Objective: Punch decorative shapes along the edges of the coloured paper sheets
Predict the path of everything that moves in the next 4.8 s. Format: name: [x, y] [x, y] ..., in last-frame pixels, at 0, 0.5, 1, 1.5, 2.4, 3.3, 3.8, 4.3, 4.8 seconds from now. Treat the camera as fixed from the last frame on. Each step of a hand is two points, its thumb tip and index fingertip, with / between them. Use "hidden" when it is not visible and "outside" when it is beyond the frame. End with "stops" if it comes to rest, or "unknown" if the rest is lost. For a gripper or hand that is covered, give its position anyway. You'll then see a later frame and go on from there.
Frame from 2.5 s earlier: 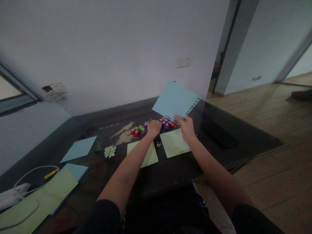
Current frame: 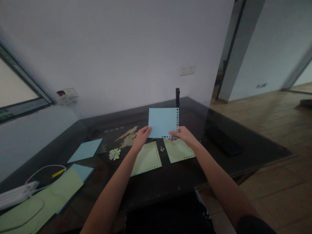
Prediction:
light blue punched paper sheet: [163, 123] [163, 128] [176, 139] [179, 146] stops
right hand: [168, 133]/[170, 135] [176, 126]/[176, 125] [185, 133]/[184, 130] [188, 140]/[189, 139] [189, 141]/[189, 140] [189, 141]/[189, 139] [180, 130]/[180, 131] [151, 148]/[150, 142] [151, 150]/[150, 142]

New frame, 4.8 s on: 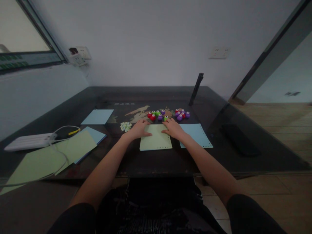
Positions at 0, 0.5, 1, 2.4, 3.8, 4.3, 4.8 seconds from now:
light green punched paper sheet: [156, 137] [156, 136] [157, 128] [156, 110] [146, 101] [151, 104] [157, 107]
small purple craft punch: [160, 118] [160, 118] hidden hidden hidden [173, 121] [172, 125]
left hand: [152, 135]/[151, 125] [150, 134]/[150, 124] [148, 119]/[149, 119] [154, 124]/[153, 128] [151, 118]/[152, 122] [157, 120]/[158, 125] [162, 123]/[163, 128]
right hand: [162, 131]/[162, 124] [164, 128]/[164, 124] [166, 119]/[166, 119] [170, 115]/[170, 119] [158, 117]/[162, 116] [170, 125]/[172, 119] [172, 126]/[171, 121]

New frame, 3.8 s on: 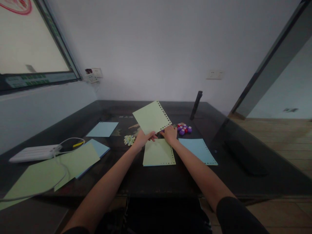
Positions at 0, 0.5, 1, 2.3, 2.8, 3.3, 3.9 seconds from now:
light green punched paper sheet: [152, 118] [157, 121] [161, 123] [165, 125] stops
left hand: [155, 132]/[156, 136] [161, 135]/[161, 140] [166, 138]/[167, 143] [170, 142]/[170, 146] stops
right hand: [161, 132]/[165, 130] [174, 140]/[175, 134] [175, 141]/[174, 136] [174, 141]/[175, 139] stops

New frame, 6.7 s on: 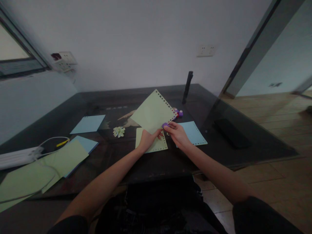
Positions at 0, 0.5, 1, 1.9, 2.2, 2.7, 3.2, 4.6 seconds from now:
small purple craft punch: [165, 125] [165, 125] [169, 124] [169, 123] [168, 125] [170, 125] [170, 125] [184, 111]
left hand: [161, 129]/[161, 134] [162, 129]/[162, 134] [161, 127]/[162, 124] [161, 128]/[163, 127] [159, 127]/[160, 127] [157, 125]/[157, 126] [158, 125]/[158, 126] [155, 123]/[153, 124]
right hand: [164, 127]/[165, 125] [164, 127]/[166, 124] [167, 125]/[169, 122] [168, 124]/[170, 121] [167, 125]/[167, 123] [170, 121]/[169, 125] [169, 122]/[169, 126] [181, 111]/[183, 110]

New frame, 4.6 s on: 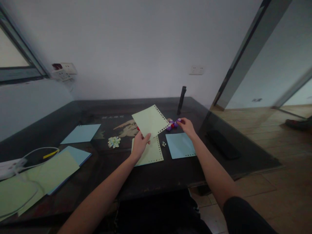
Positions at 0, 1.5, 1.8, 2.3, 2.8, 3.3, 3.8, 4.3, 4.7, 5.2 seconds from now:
light green punched paper sheet: [151, 121] [155, 123] [161, 127] [161, 128] [182, 133] [183, 144] stops
left hand: [151, 133]/[149, 134] [154, 135]/[152, 133] [157, 138]/[155, 132] [150, 133]/[145, 127] [169, 136]/[165, 133] [171, 146]/[171, 143] [174, 150]/[174, 150] [169, 139]/[169, 134] [169, 138]/[169, 135] [169, 137]/[171, 136]
right hand: [176, 122]/[178, 121] [175, 122]/[174, 122] [171, 126]/[171, 124] [171, 126]/[173, 125] [191, 130]/[192, 124] [192, 141]/[191, 136] [192, 141]/[191, 136] [194, 138]/[194, 135] stops

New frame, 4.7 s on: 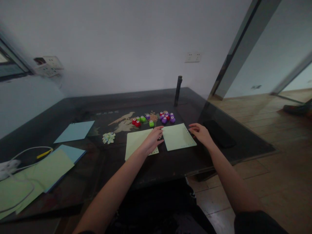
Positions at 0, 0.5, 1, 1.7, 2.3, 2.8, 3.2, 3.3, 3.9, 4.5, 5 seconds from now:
light green punched paper sheet: [137, 142] [137, 142] [137, 142] [137, 142] [137, 142] [137, 145] [136, 144] [137, 142] [140, 131] [135, 124] [135, 124]
left hand: [163, 131]/[164, 128] [163, 130]/[165, 129] [165, 132]/[167, 130] [134, 137]/[134, 131] [138, 141]/[135, 131] [136, 141]/[134, 131] [134, 138]/[131, 127] unknown
right hand: [190, 130]/[189, 127] [189, 130]/[188, 128] [189, 130]/[188, 129] [148, 133]/[148, 129] [148, 137]/[148, 130] [151, 132]/[152, 131] [150, 130]/[151, 130] [151, 128]/[152, 127] [156, 119]/[158, 119] [150, 129]/[151, 129] [150, 130]/[150, 128]

